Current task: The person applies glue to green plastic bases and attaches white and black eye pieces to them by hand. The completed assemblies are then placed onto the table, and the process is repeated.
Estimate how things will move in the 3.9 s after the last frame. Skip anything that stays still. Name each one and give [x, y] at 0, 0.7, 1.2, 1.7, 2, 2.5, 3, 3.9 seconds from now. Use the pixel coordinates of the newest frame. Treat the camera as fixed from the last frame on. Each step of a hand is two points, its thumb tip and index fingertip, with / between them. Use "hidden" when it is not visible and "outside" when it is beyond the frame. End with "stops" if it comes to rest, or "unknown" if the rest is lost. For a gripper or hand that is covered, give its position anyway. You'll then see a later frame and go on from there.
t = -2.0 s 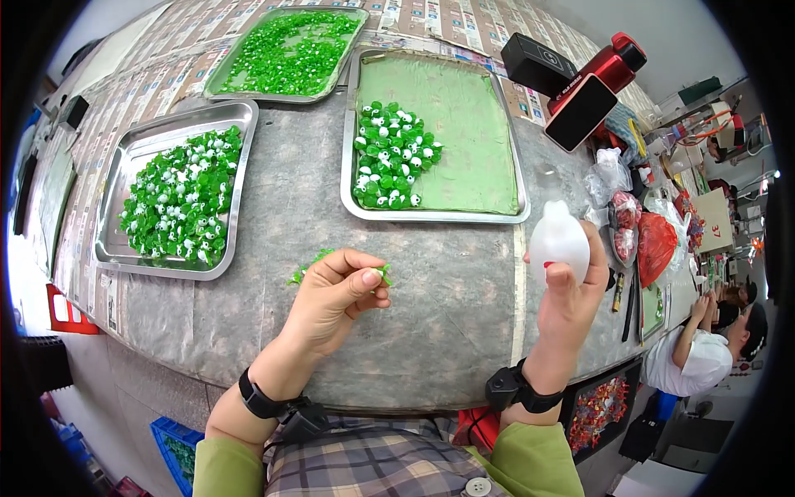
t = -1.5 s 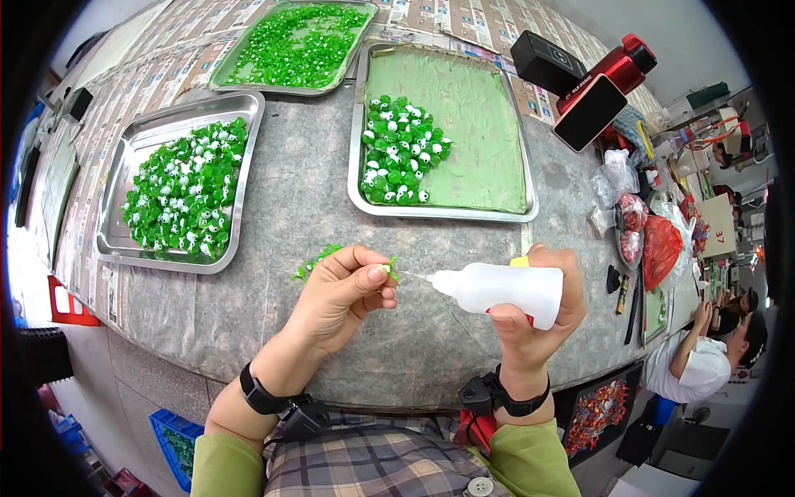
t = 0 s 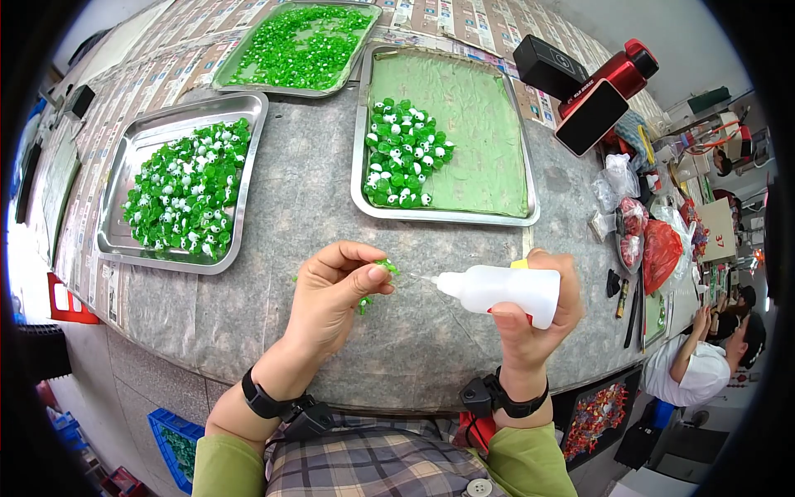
white glue bottle: [504, 292] [570, 254] stops
green plastic base: hidden hidden [382, 261] [392, 271] [398, 275] [399, 276] [408, 293] hidden
green and white eye piece: [426, 199] [426, 199] [426, 199] [427, 261] [419, 279] [414, 275] [420, 290] hidden
right hand: [475, 313]/[522, 273] [568, 255]/[581, 238] [451, 203]/[458, 190] [434, 269]/[432, 247] [426, 289]/[420, 267] [420, 289]/[419, 265] [426, 297]/[415, 271] [386, 299]/[387, 285]

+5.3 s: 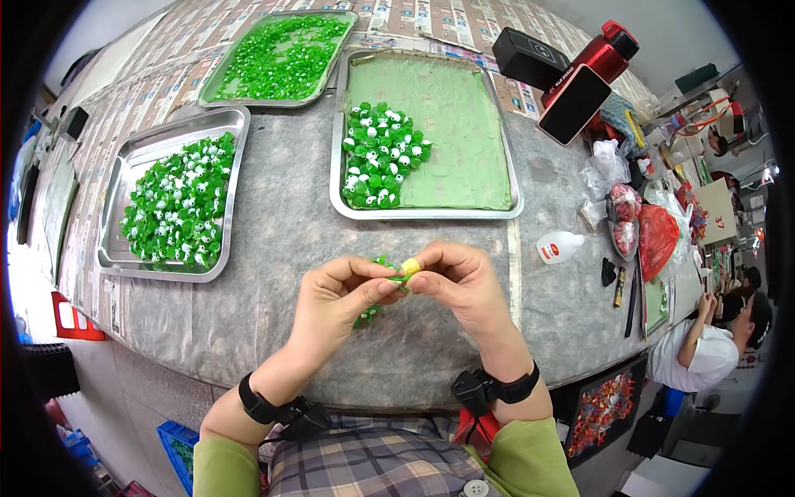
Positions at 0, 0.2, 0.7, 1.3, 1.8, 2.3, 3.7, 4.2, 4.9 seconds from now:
white glue bottle: [558, 247] [558, 247] [563, 237] [480, 275] [460, 285] [469, 279] [548, 236] stops
green plastic base: [399, 280] [367, 263] [356, 259] [366, 269] [370, 273] [370, 271] [358, 260] stops
left hand: [387, 284]/[389, 270] [356, 262]/[361, 262] [342, 256]/[351, 246] [351, 268]/[359, 263] [356, 270]/[363, 268] [355, 270]/[363, 272] [347, 263]/[350, 253] stops
right hand: [419, 276]/[419, 263] [608, 241]/[601, 227] [555, 238]/[564, 224] [469, 312]/[521, 248] [433, 317]/[491, 265] [448, 307]/[499, 258] [546, 239]/[560, 220] [422, 170]/[420, 141] [429, 198]/[432, 169]

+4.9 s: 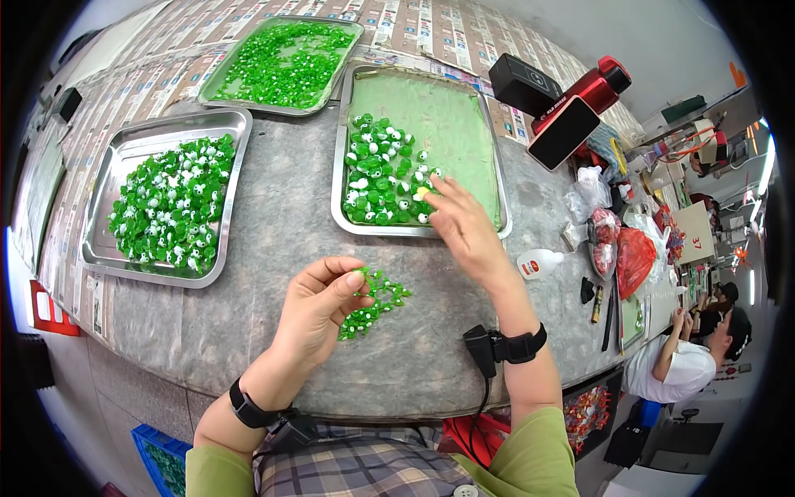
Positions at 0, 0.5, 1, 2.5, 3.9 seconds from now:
green plastic base: [363, 273] [363, 272] [374, 284] [383, 289] hidden
green and white eye piece: hidden [442, 166] [397, 281] [397, 290] hidden
left hand: [353, 275]/[356, 267] [350, 274]/[356, 265] [362, 283]/[366, 277] [368, 289]/[371, 282] [191, 228]/[214, 203]
right hand: [431, 219]/[434, 191] [442, 169]/[447, 160] [405, 287]/[393, 268] [406, 300]/[404, 277] [428, 281]/[432, 271]

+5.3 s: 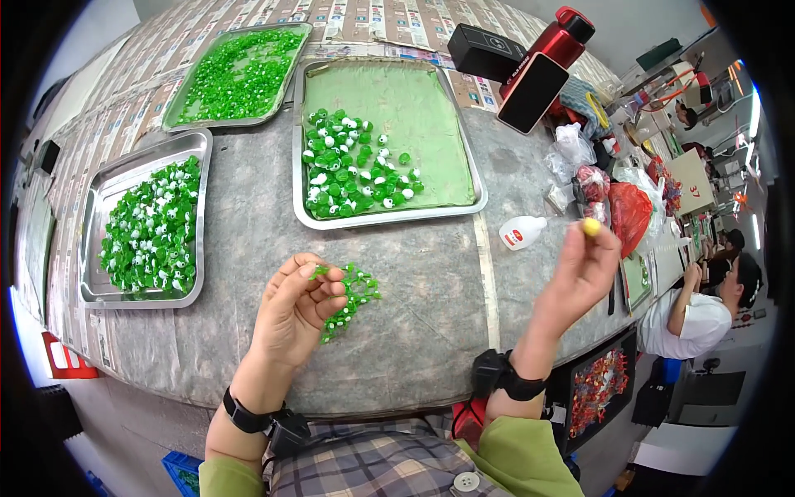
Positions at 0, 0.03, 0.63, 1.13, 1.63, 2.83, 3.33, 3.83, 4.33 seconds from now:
white glue bottle: [522, 232] [522, 232] [523, 215] [463, 271] [439, 284] [444, 282] [528, 211] [527, 233] [527, 233]
green plastic base: [319, 271] [322, 269] [328, 274] [343, 277] [346, 282] [336, 278] stops
left hand: [308, 268]/[319, 267] [308, 266]/[318, 265] [314, 273]/[329, 268] [328, 280]/[340, 267] [330, 281]/[336, 276] [328, 281]/[329, 268] stops
right hand: [523, 239]/[539, 230] [558, 233]/[575, 225] [523, 225]/[518, 198] [462, 295]/[488, 243] [417, 313]/[458, 260] [430, 301]/[462, 262] [526, 223]/[535, 201] [552, 212]/[577, 197] [429, 192]/[432, 171]

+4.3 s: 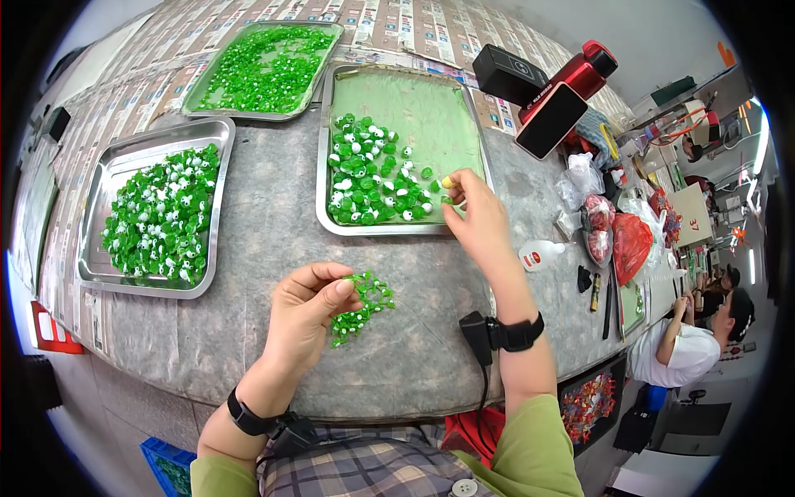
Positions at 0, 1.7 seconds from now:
green and white eye piece: [447, 200] [383, 289]
right hand: [449, 208]/[454, 187] [392, 301]/[388, 278]

